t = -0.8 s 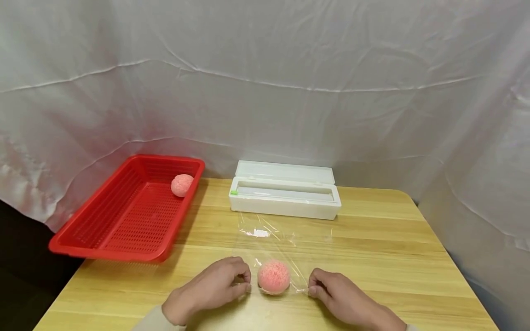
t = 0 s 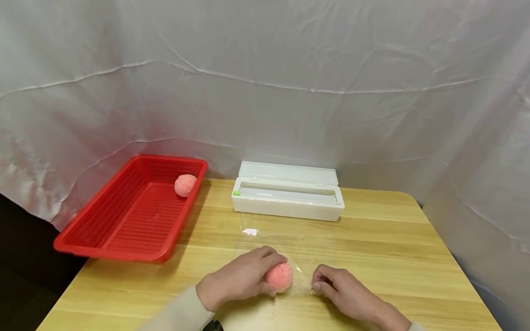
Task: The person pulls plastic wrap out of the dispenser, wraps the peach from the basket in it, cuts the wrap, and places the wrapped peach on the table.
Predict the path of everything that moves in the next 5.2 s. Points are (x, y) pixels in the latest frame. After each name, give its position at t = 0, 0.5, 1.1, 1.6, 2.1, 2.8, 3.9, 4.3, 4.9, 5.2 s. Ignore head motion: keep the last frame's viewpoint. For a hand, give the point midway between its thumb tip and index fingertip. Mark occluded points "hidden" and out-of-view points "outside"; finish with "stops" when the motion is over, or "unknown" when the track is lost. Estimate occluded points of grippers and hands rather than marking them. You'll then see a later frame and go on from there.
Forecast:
pink and cream peach: (278, 277) (277, 270) (277, 265) (272, 263) (275, 262) (278, 262) (276, 251) (277, 247) (279, 241) (279, 237)
clear plastic wrap sheet: (286, 250) (285, 246) (287, 238) (288, 237) (287, 235) (288, 231) stops
left hand: (283, 277) (281, 268) (283, 264) (279, 260) (252, 254) (274, 266) (276, 250) (278, 250) (279, 242) (280, 239)
right hand: (314, 287) (324, 277) (293, 266) (275, 265) (276, 261) (274, 257) (278, 254) (279, 250) (282, 240) (282, 238)

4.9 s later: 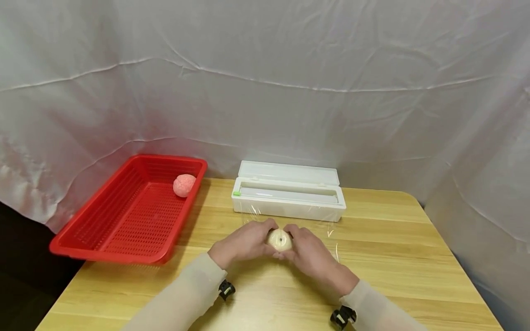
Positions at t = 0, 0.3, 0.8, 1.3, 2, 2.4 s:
pink and cream peach: (280, 242) (280, 238) (279, 237) (277, 232) stops
clear plastic wrap sheet: (287, 230) (286, 229) (283, 226) (278, 229) (267, 227) (267, 225)
left hand: (280, 243) (281, 240) (282, 236) (281, 228) (249, 220) (242, 210)
right hand: (283, 241) (283, 239) (284, 233) (280, 234) (280, 230) (280, 228)

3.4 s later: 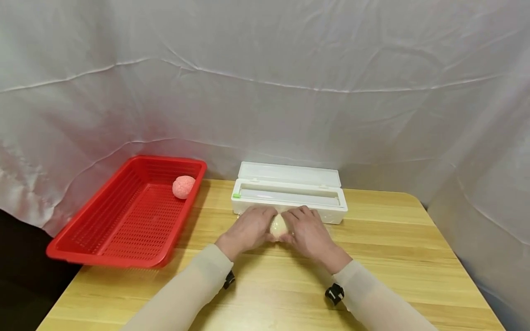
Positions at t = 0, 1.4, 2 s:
clear plastic wrap sheet: (279, 225) (278, 221) (263, 223)
left hand: (278, 228) (277, 221) (239, 194)

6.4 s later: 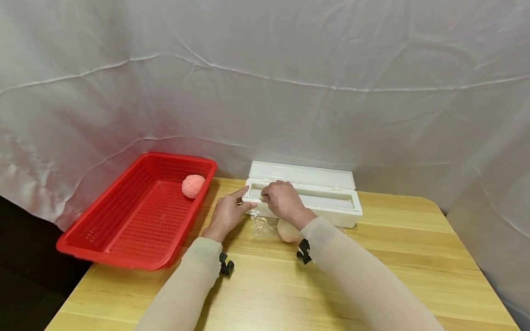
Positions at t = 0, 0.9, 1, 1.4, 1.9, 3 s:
green slide cutter: (264, 199) (271, 199) (273, 199) (284, 199) (290, 201) (302, 202)
right hand: (263, 199) (271, 200) (273, 201) (284, 202) (290, 203) (301, 203)

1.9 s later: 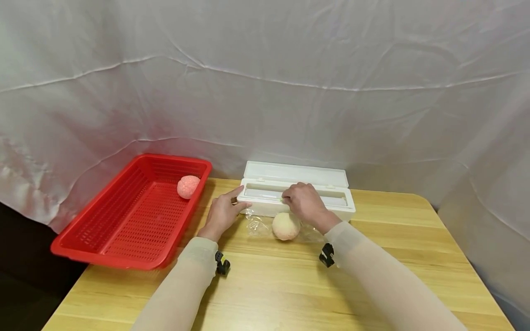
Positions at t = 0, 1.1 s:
green slide cutter: (284, 200) (296, 201)

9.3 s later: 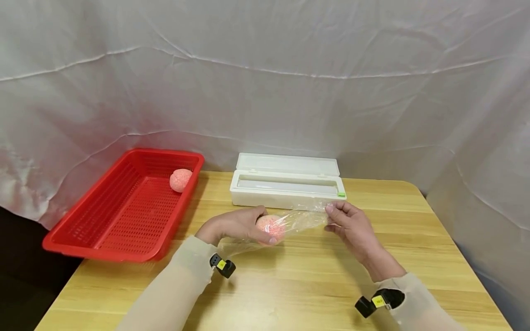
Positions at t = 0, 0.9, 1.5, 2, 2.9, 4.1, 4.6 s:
pink and cream peach: (270, 229) (288, 228) (293, 238) (291, 236) (283, 222) (280, 227) (278, 227)
clear plastic wrap sheet: (294, 222) (312, 219) (310, 222) (305, 224) (297, 209) (292, 204) (287, 204)
left hand: (273, 233) (293, 232) (297, 241) (291, 235) (291, 221) (287, 218) (279, 212)
right hand: (327, 210) (309, 207) (299, 214) unknown

